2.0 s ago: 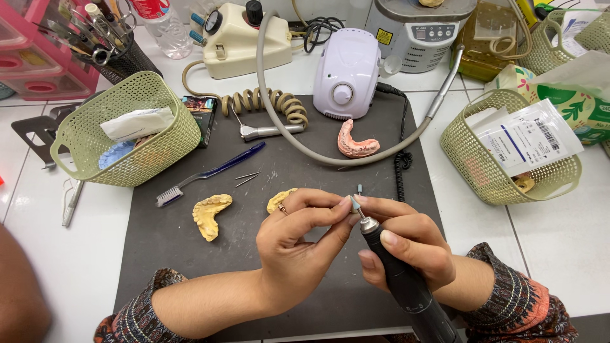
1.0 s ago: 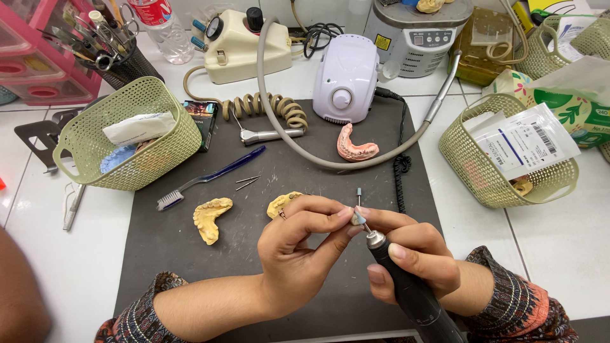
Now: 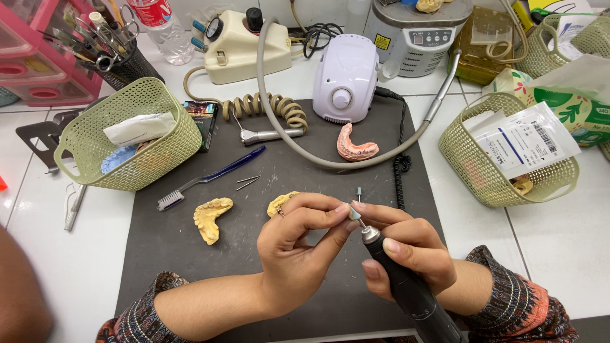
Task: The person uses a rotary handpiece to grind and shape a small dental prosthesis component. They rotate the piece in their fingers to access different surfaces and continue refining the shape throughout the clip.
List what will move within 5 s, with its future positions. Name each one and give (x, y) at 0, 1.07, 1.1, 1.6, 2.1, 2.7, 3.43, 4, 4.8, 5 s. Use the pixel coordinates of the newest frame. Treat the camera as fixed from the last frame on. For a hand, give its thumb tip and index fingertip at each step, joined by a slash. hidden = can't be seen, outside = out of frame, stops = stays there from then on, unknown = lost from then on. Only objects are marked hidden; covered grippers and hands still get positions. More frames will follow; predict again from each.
black rotary handpiece: (410, 291) (414, 290) (413, 290) (413, 290) (411, 288) (421, 287) (424, 294) (417, 291) (414, 288) (413, 288)
left hand: (353, 225)/(344, 216) (354, 224)/(345, 217) (353, 224)/(345, 217) (354, 225)/(345, 216) (356, 226)/(341, 218) (351, 225)/(348, 212) (350, 224)/(357, 216) (352, 222)/(362, 213) (351, 219)/(360, 209) (350, 219)/(360, 208)
right hand: (365, 261)/(392, 242) (368, 260)/(394, 241) (368, 260)/(393, 241) (368, 259)/(395, 240) (366, 259)/(394, 238) (377, 256)/(408, 234) (379, 266)/(410, 244) (369, 260)/(398, 239) stops

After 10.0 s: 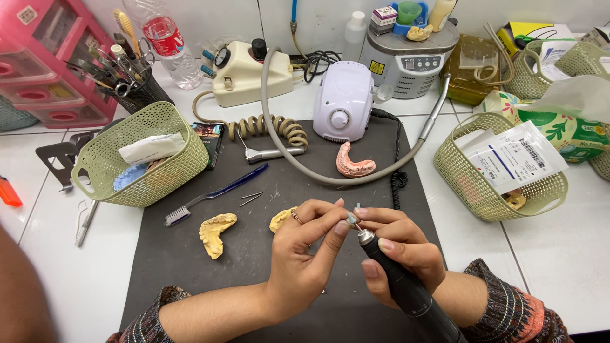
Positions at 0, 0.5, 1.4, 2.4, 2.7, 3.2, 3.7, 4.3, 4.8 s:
black rotary handpiece: (409, 291) (409, 291) (426, 293) (433, 255) (410, 274) (406, 290) (405, 288) (406, 292) (397, 293)
small tooth-colored dental crown: (350, 221) (350, 222) (355, 230) (339, 222) (334, 234) (332, 234) (334, 240) (339, 245) (339, 245)
left hand: (346, 225)/(354, 215) (346, 228)/(354, 218) (352, 234)/(361, 226) (332, 227)/(339, 216) (329, 240)/(332, 229) (328, 242)/(330, 229) (328, 241)/(337, 234) (332, 249)/(331, 244) (334, 248)/(333, 241)
right hand: (363, 260)/(388, 240) (364, 260)/(389, 241) (389, 262)/(411, 241) (386, 211)/(397, 205) (365, 237)/(377, 227) (361, 261)/(376, 244) (361, 264)/(375, 244) (361, 269)/(370, 251) (352, 266)/(362, 248)

